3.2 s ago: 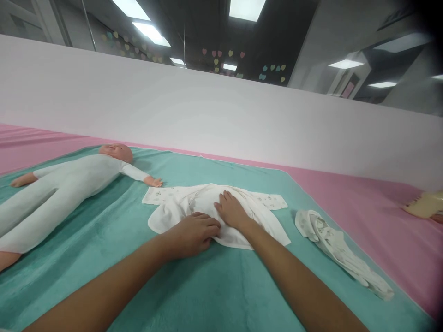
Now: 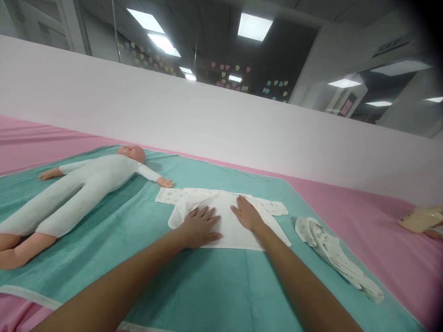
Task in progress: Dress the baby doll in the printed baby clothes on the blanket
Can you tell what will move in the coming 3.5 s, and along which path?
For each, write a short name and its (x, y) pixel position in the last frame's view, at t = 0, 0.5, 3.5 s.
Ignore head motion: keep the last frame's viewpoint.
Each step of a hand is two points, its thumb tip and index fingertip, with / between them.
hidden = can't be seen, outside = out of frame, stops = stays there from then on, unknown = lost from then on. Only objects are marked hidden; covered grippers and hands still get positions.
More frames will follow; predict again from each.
white printed baby shirt: (225, 218) (224, 217) (214, 217)
right hand: (233, 206)/(237, 199) (229, 202)/(233, 196) (118, 166)/(117, 166)

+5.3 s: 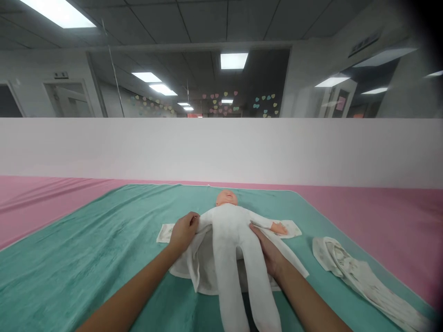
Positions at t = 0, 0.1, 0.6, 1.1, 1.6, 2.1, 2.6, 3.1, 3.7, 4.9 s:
baby doll with white cloth body: (233, 234) (232, 234) (232, 235) (241, 234) (241, 237) (255, 238) (267, 239) (239, 242) (226, 250) (223, 248)
white printed baby shirt: (209, 258) (209, 258) (209, 258) (209, 258) (209, 258) (221, 259) (224, 258) (205, 255) (199, 247) (212, 240)
left hand: (199, 219)/(201, 222) (193, 219)/(196, 220) (191, 229)/(193, 225) (201, 230)/(203, 227) (200, 234)/(203, 231) (200, 235)/(202, 224) (196, 231)/(194, 235) (200, 223)/(200, 229) (204, 224)/(207, 216) (221, 244)/(224, 225)
right hand: (251, 226)/(242, 230) (250, 227)/(241, 230) (248, 231)/(243, 221) (261, 231)/(251, 229) (258, 226)/(246, 231) unknown

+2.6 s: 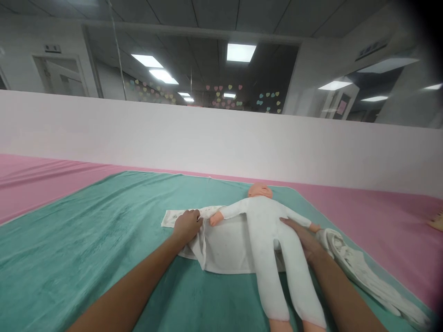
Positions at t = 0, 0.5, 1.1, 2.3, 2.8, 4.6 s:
baby doll with white cloth body: (270, 228) (243, 229) (234, 234) (234, 232) (235, 225) (246, 213)
white printed baby shirt: (228, 243) (211, 239) (207, 231) (218, 225) (217, 216) (243, 240)
left hand: (201, 217)/(199, 221) (207, 209)/(207, 215) (213, 210)/(215, 203) (229, 229)/(232, 212) (239, 250)/(248, 246) (274, 212)/(282, 208)
right hand: (280, 221)/(274, 220) (256, 222)/(253, 217) (244, 228)/(242, 219) (243, 224)/(241, 216) (244, 224)/(243, 217) (262, 226)/(255, 218)

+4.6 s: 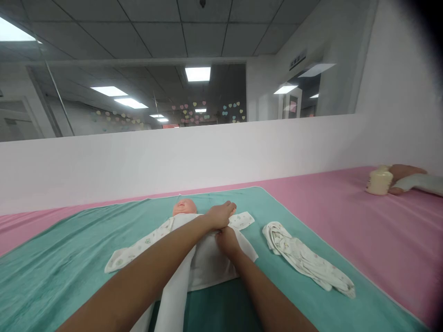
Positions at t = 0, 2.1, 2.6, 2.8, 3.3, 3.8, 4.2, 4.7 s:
baby doll with white cloth body: (181, 231) (181, 236) (170, 256) stops
white printed baby shirt: (204, 256) (198, 231) (191, 233) (190, 233) (178, 243) (177, 248) (178, 247) (171, 244)
left hand: (226, 219)/(234, 212) (215, 243)/(212, 224) unknown
right hand: (219, 236)/(213, 230) (212, 251)/(203, 227) (203, 268)/(190, 234) (198, 272)/(186, 238) (180, 278)/(174, 245) (183, 250)/(178, 255) (192, 249)/(202, 258) (162, 291)/(162, 268)

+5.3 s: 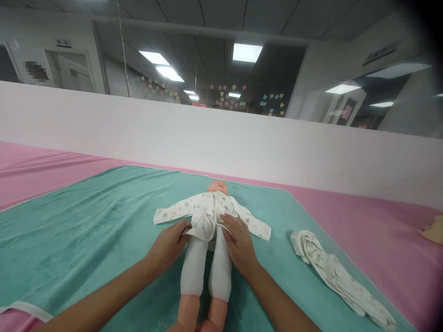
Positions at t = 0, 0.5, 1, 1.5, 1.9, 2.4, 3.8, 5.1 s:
white printed baby shirt: (212, 213) (214, 212) (212, 222) (209, 221) (210, 220) (212, 221) stops
white printed baby pants: (335, 274) (335, 274) (335, 274) (335, 274) (335, 274) (335, 274) (325, 268) hidden
left hand: (186, 233)/(192, 232) (183, 218)/(190, 219) (190, 223)/(190, 231) (167, 203)/(159, 205) (163, 207)/(159, 206) (152, 199)/(152, 197) (169, 235)/(175, 225) unknown
right hand: (226, 232)/(218, 224) (223, 236)/(215, 226) (234, 225)/(228, 217) (266, 223)/(267, 225) (269, 217)/(269, 212) (276, 220)/(280, 209) (329, 276)/(331, 272) unknown

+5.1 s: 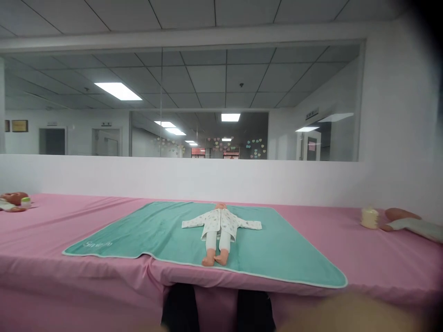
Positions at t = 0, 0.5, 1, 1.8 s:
white printed baby pants: hidden (235, 304) (234, 327) (227, 275)

